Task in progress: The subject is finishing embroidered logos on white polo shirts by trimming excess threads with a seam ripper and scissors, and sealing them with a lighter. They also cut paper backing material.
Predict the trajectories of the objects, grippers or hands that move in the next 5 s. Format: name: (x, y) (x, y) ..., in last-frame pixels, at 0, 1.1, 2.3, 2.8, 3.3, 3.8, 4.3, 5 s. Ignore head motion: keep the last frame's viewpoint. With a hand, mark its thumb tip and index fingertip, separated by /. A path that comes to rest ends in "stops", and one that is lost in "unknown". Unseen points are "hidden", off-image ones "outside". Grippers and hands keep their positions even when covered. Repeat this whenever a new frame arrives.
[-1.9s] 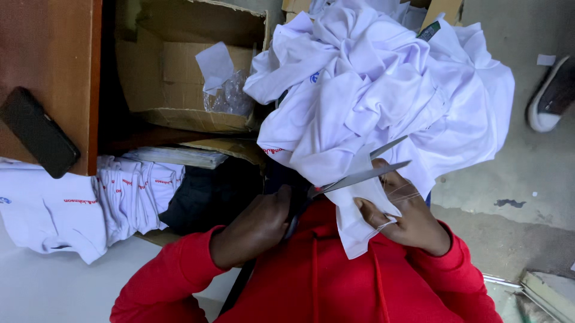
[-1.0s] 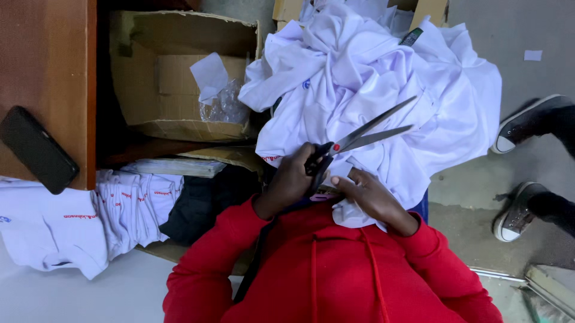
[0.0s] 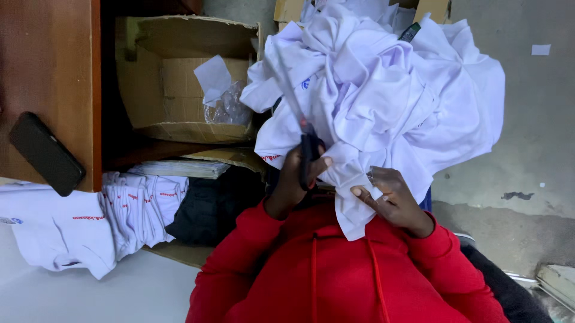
large black-handled scissors: (305, 124) (297, 209) (305, 202) (307, 200) (308, 200) (310, 199) (299, 185) (304, 78)
white backing paper scraps: (354, 205) (378, 186) (352, 214) (350, 216) (343, 215) (341, 215) (335, 220) (440, 11)
white embroidered polo shirt: (367, 117) (371, 111) (359, 111) (358, 112) (356, 110) (355, 110) (365, 113) (360, 144)
left hand: (333, 159)/(327, 158) (282, 235)/(276, 232) (286, 226)/(285, 215) (287, 221)/(285, 212) (289, 226)/(287, 215) (287, 229)/(286, 217) (294, 211)/(289, 208) (320, 111)/(315, 100)
right hand: (355, 187)/(359, 194) (375, 162)/(380, 148) (345, 196)/(350, 171) (341, 195)/(346, 170) (336, 196)/(340, 177) (328, 192)/(329, 189) (325, 202)/(330, 201) outside

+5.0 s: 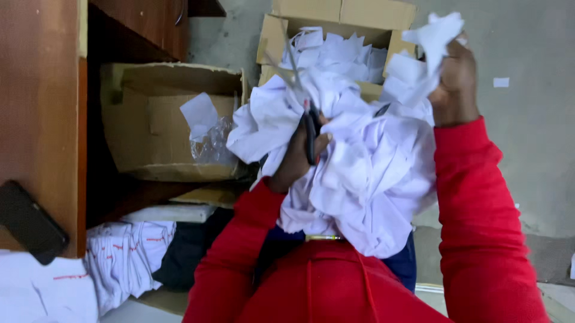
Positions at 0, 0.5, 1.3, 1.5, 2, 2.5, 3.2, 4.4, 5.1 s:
large black-handled scissors: (306, 104) (282, 144) (290, 108) (307, 108) (239, 58) (292, 75) (281, 100) (276, 114) (313, 234)
white backing paper scraps: (427, 54) (387, 32) hidden hidden hidden hidden hidden hidden hidden
white embroidered polo shirt: (355, 166) (368, 169) (369, 175) (411, 154) (353, 137) (356, 159) (358, 161) (350, 161) (354, 170)
bunch of loose white threads: hidden hidden hidden hidden hidden hidden (422, 158) (360, 191) (368, 196)
left hand: (320, 134)/(316, 124) (330, 167)/(326, 153) (343, 153)/(329, 139) (366, 175)/(351, 123) (302, 129)/(293, 73) (316, 135)/(334, 105) (314, 157)/(329, 123) (319, 165)/(318, 127) (293, 283)/(290, 275)
right hand: (435, 41)/(436, 25) (404, 6)/outside (386, 153)/(395, 125) (455, 124)/(456, 122) (478, 109)/(472, 59) (421, 129)/(419, 122) (464, 157)/(461, 157) (346, 205)/(364, 190) (392, 208)/(378, 221)

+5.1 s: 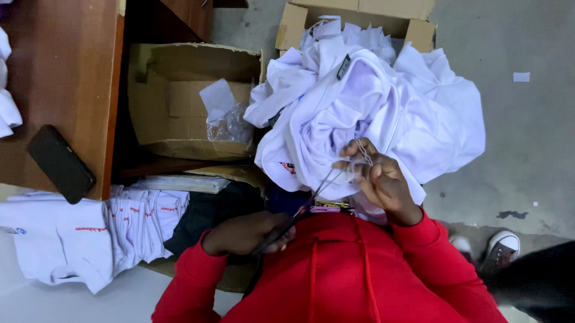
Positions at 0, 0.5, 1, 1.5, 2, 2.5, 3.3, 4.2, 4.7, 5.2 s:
large black-handled scissors: (308, 204) (307, 197) (303, 189) (296, 211) (314, 163) (279, 69) (266, 45) (157, 14) (162, 121) (152, 157)
white embroidered polo shirt: (337, 121) (337, 121) (337, 121) (337, 121) (337, 121) (341, 117) (331, 102) (273, 47) (217, 90) (199, 165)
white embroidered polo shirt: (274, 90) (274, 90) (274, 90) (274, 90) (274, 90) (274, 90) (274, 90) (315, 123) (307, 117) (307, 125)
bunch of loose white threads: (356, 160) (341, 158) (353, 177) (358, 198) (364, 223) (411, 14) hidden hidden hidden hidden
left hand: (290, 247)/(288, 243) (301, 237)/(303, 232) (303, 224)/(307, 218) (281, 246)/(282, 239) (319, 204)/(321, 201) (309, 105)/(288, 84) (303, 82)/(293, 69) (244, 12)/(233, 1) (198, 115)/(172, 114) (184, 171)/(165, 167)
right hand: (378, 168)/(367, 184) (359, 180)/(354, 191) (357, 190)/(349, 198) (430, 165)/(438, 190) (374, 229)/(397, 238) (413, 9)/(418, 15) (367, 58)/(347, 36) (348, 66)/(349, 51) (318, 119)/(320, 120) (324, 116)/(330, 122)

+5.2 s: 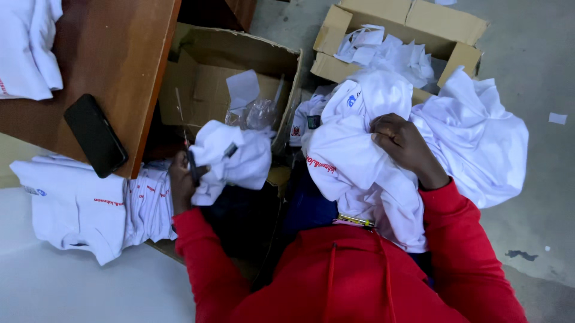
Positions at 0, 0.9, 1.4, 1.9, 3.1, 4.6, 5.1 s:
large black-handled scissors: (187, 144) (335, 125) (350, 102) (321, 125) (360, 142) (365, 114) (226, 57)
white embroidered polo shirt: (232, 160) (239, 176) stops
white embroidered polo shirt: (359, 144) (431, 169) (437, 172) (435, 163) (413, 161) (400, 124) (385, 117)
left hand: (215, 163)/(197, 155) (349, 157)/(340, 140) (363, 132)/(348, 113) (335, 186)/(335, 166) (374, 187)/(364, 155) (387, 154)/(372, 134) (283, 108)/(277, 84)
right hand: (373, 135)/(377, 141) (542, 222)/(551, 230) (547, 179)/(536, 178) (405, 190)/(409, 172) (360, 203)/(365, 200) (457, 121)/(435, 104) (476, 128)/(466, 134)

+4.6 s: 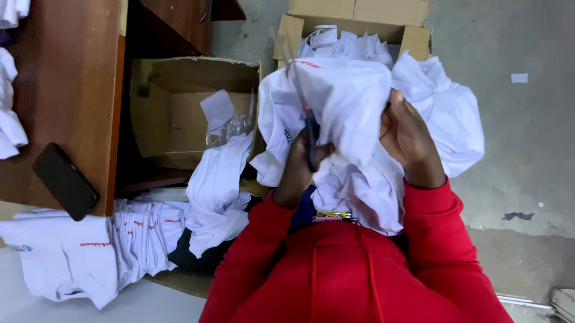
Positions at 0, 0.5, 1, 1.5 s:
large black-handled scissors: (306, 109) (151, 85) (286, 149) (331, 206)
white embroidered polo shirt: (334, 112) (314, 109) (340, 142) (352, 140)
left hand: (335, 143)/(319, 127) (220, 120)/(211, 100) (288, 183)/(284, 170) (295, 219)/(304, 199)
right hand: (384, 98)/(365, 87) (402, 101)/(397, 108) (414, 182)/(422, 157) (457, 147)/(452, 156)

